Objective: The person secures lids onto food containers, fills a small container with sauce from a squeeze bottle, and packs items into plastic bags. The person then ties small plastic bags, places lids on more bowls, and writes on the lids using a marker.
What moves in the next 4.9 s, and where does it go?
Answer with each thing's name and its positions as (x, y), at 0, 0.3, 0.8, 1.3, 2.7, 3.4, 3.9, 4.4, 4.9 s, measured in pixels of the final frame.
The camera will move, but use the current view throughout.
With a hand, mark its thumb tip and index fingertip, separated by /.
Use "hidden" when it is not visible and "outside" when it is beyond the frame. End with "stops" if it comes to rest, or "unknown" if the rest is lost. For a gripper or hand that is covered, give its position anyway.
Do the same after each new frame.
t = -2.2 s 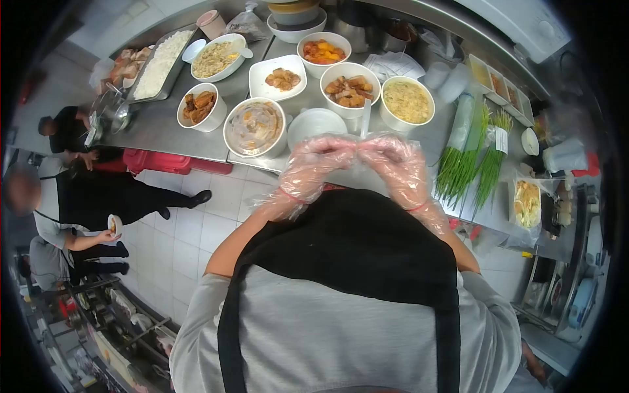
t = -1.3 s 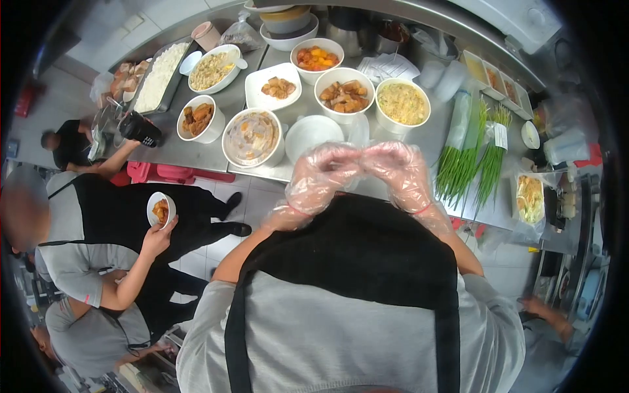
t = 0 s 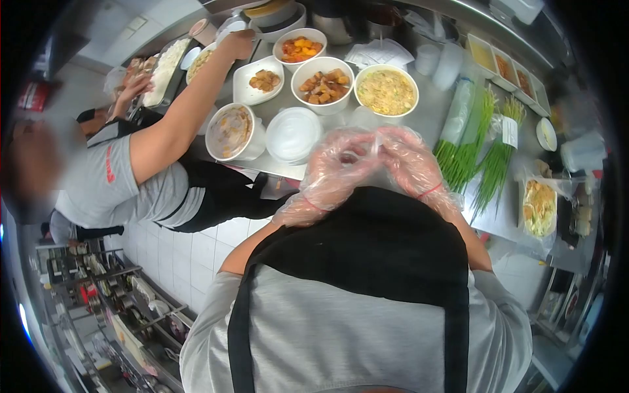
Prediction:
clear round plastic lid: (376, 145) (374, 139) (362, 131) (348, 144) (349, 134) (226, 108) (199, 94) (196, 98) (191, 99)
left hand: (376, 163)/(371, 139) (374, 162)/(369, 133) (359, 146)/(357, 141) (350, 160)/(346, 153) (277, 162)/(272, 161) (210, 127)/(203, 125) (161, 126)/(171, 123) (169, 117)/(183, 111) (181, 109)/(188, 104)
right hand: (387, 139)/(378, 131) (383, 131)/(373, 121) (366, 141)/(366, 137) (358, 152)/(359, 151) (390, 122)/(390, 124) (250, 80)/(253, 76) (204, 70)/(207, 74) (201, 80)/(207, 81) (206, 76)/(207, 80)

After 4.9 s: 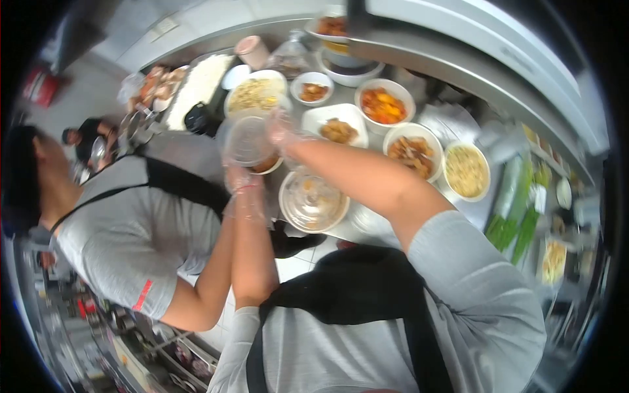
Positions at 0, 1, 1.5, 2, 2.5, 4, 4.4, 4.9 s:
clear round plastic lid: (249, 140) (496, 246) (474, 265) (470, 256) (472, 259) (458, 273) (353, 222) (302, 214)
white paper tub of fried chicken pieces: (258, 152) (461, 247) (465, 256) (460, 250) (461, 253) (441, 264) (351, 224) (304, 214)
lidded paper tub of brown stew: (313, 198) (313, 198) (313, 198) (313, 198) (313, 198) (313, 198) (301, 211) (312, 219)
left hand: (233, 149)/(240, 142) (457, 235)/(447, 220) (461, 248)/(460, 227) (460, 245)/(464, 222) (464, 277)/(472, 224) (353, 254)/(305, 223) (298, 217)/(287, 197) (278, 206)/(291, 191)
right hand: (271, 115)/(269, 118) (497, 239)/(489, 234) (491, 240)/(489, 237) (481, 232)/(479, 216) (473, 225)/(467, 216) (474, 258)/(452, 250) (399, 206)/(372, 190) (334, 192)/(314, 185)

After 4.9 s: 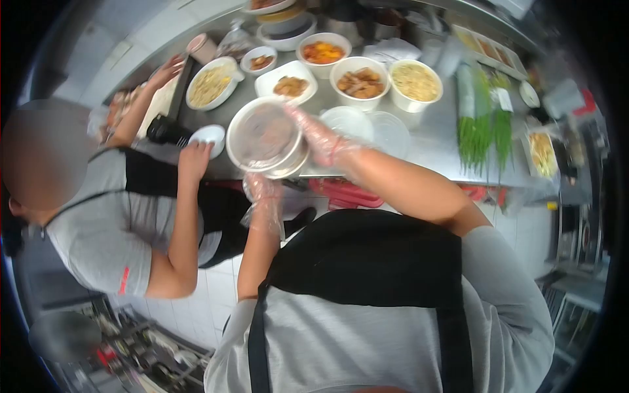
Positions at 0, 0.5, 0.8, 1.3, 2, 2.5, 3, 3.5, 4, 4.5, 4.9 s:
clear round plastic lid: (263, 135) (288, 185) (372, 228) (554, 251) (601, 237) (597, 193) (593, 169) stops
white paper tub of fried chicken pieces: (267, 140) (293, 190) (364, 230) (542, 250) (594, 235) (593, 193) (589, 170) stops
lidded paper tub of brown stew: (282, 160) (274, 200) (279, 218) (499, 247) (580, 231) (582, 197) (580, 173) stops
red carrier bag: hidden hidden hidden hidden hidden hidden hidden hidden (495, 191) (541, 241) (571, 230)
left hand: (247, 153)/(256, 140) (213, 160)/(211, 156) (215, 144)/(213, 144) (459, 193)/(456, 196) (580, 222)/(576, 219) (569, 212)/(564, 207) (537, 235)/(528, 234) (503, 260)/(492, 259) (480, 279)/(467, 276) (537, 258)/(542, 239) (572, 232)/(566, 223)
right hand: (286, 103)/(272, 116) (299, 166)/(282, 156) (386, 218)/(347, 191) (544, 252)/(532, 227) (584, 250)/(581, 239) (588, 207)/(585, 201) (580, 192)/(579, 189) (515, 203)/(512, 194) (495, 193)/(492, 186) (555, 245)/(549, 256) (589, 215)/(586, 214)

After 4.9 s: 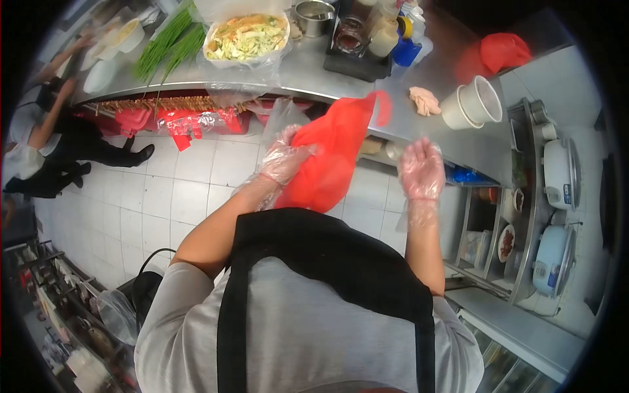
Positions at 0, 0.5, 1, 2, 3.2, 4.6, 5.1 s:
clear round plastic lid: (487, 99) (487, 99) (487, 99) (487, 99) (487, 99) (487, 99) (499, 128)
white paper tub of fried chicken pieces: (478, 103) (478, 103) (478, 103) (478, 103) (478, 103) (478, 103) (491, 131)
lidded paper tub of brown stew: (456, 110) (456, 110) (456, 110) (456, 110) (456, 110) (456, 110) (472, 141)
red carrier bag: (329, 152) (408, 91) (459, 98) (461, 124) (486, 146) (451, 130) (466, 94)
left hand: (319, 150)/(308, 135) (395, 78)/(397, 85) (412, 48)/(415, 50) (442, 132)/(432, 120) (430, 115)/(425, 102) (409, 129)/(413, 106) (428, 104)/(433, 58)
right hand: (427, 142)/(416, 138) (422, 113)/(426, 111) (470, 127)/(470, 115) (455, 121)/(453, 104) (504, 172)/(504, 154) (487, 128)/(481, 129) (497, 142)/(493, 146)

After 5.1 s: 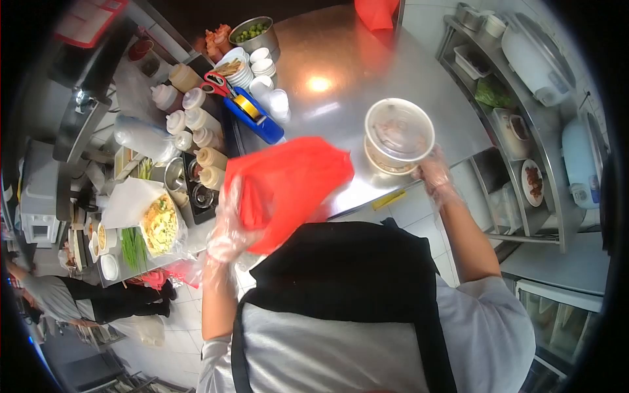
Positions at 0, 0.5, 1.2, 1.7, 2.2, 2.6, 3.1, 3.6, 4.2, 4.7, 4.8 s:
clear round plastic lid: (400, 130) (428, 149) (384, 109) (400, 118) (376, 112) (382, 112) stops
white paper tub of fried chicken pieces: (397, 139) (422, 156) (380, 119) (398, 129) (376, 120) (382, 120) stops
lidded paper tub of brown stew: (389, 162) (407, 175) (357, 143) (384, 155) (371, 146) (368, 145) hidden hidden hidden hidden hidden
red carrier bag: (285, 187) (370, 122) (361, 166) (357, 144) (364, 158) (365, 151) (385, 133) stops
left hand: (263, 229)/(236, 176) (348, 148)/(329, 108) (355, 159)/(352, 128) (343, 163)/(331, 129) (356, 154)/(331, 120) (346, 140)/(323, 108) (282, 67)/(263, 55) (263, 93)/(266, 87) (259, 83)/(264, 73) (257, 88)/(265, 75) (254, 85)/(262, 71)
right hand: (413, 145)/(422, 142) (430, 181)/(419, 169) (392, 143)/(376, 130) (409, 161)/(399, 147) (387, 150)/(384, 131) (405, 149)/(404, 139) (468, 78)/(466, 63) (480, 177)/(480, 169) (460, 185)/(461, 176) (458, 192)/(458, 182) (459, 192)/(458, 181)

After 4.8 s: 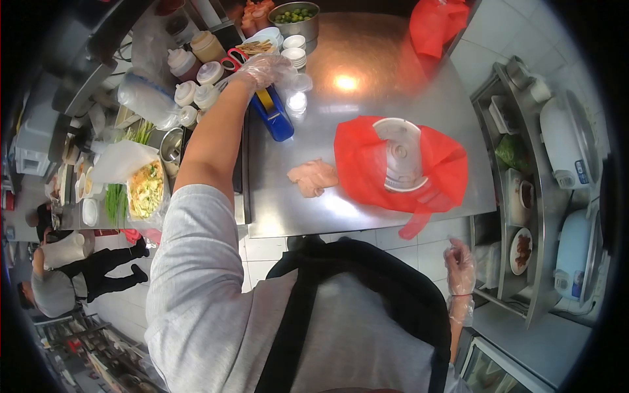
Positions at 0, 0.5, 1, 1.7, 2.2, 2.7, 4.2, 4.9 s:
small clear sauce cup with hinged lid: (288, 79) (235, 71) (149, 233) (147, 242) (157, 262) (160, 251) (186, 179) (205, 193)
squeeze bottle of tan sauce: (208, 167) (208, 167) (208, 167) (208, 167) (208, 167) (208, 167) (226, 76) (237, 87)
left hand: (278, 76)/(291, 63) (245, 64)/(248, 50) (138, 242)/(140, 215) (143, 253)/(141, 230) (152, 272)/(148, 251) (159, 259)/(151, 240) (202, 184)/(184, 161) (221, 205)/(202, 173)
right hand: (447, 252)/(450, 241) (425, 244)/(420, 235) (321, 75)/(319, 72) (263, 86)/(275, 79) (272, 94)/(284, 89) (282, 96)/(284, 83) (212, 98)/(177, 84) (201, 124)/(174, 140)

